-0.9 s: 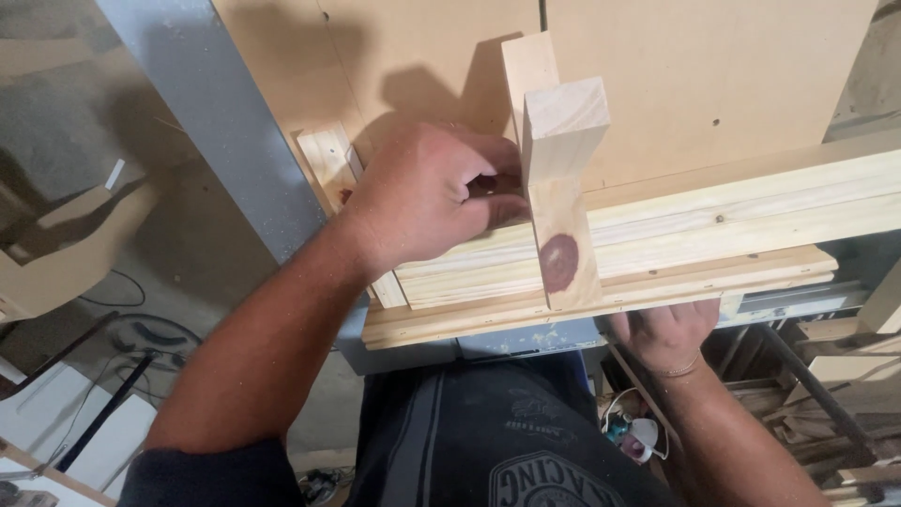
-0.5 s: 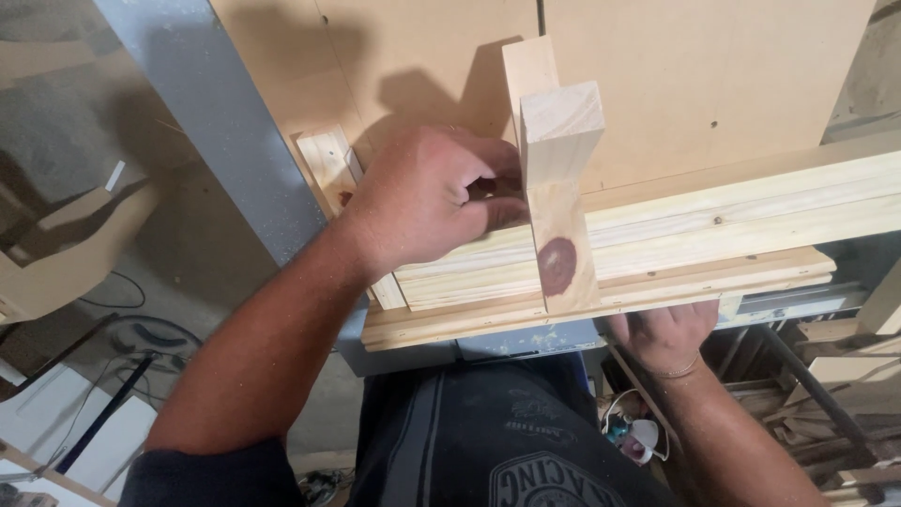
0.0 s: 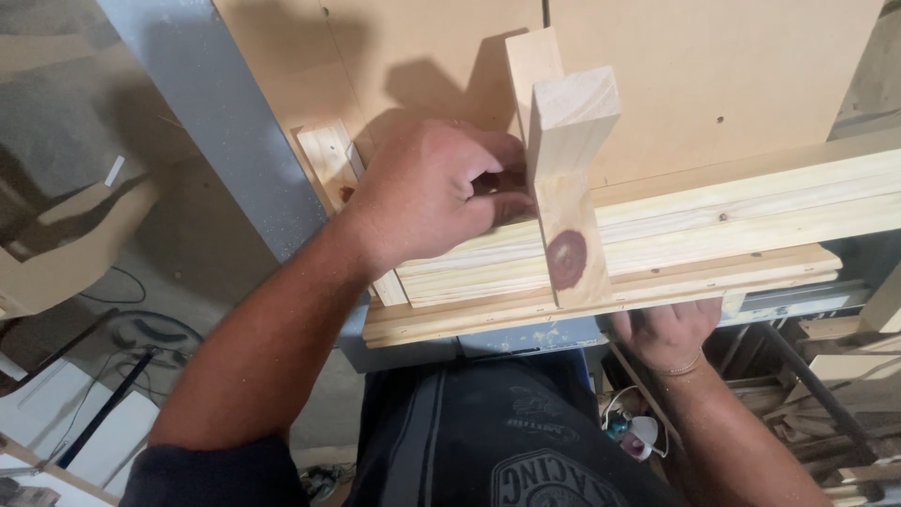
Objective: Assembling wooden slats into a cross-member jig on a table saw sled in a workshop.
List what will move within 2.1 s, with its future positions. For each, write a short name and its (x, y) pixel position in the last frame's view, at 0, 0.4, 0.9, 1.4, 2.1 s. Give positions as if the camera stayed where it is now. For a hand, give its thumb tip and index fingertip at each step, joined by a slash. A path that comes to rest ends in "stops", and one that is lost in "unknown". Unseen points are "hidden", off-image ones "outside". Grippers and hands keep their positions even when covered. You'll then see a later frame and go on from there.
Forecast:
left hand: (535, 209)/(532, 192) (534, 206)/(539, 192) (537, 216)/(514, 208) (536, 220)/(514, 214) (525, 208)/(525, 189)

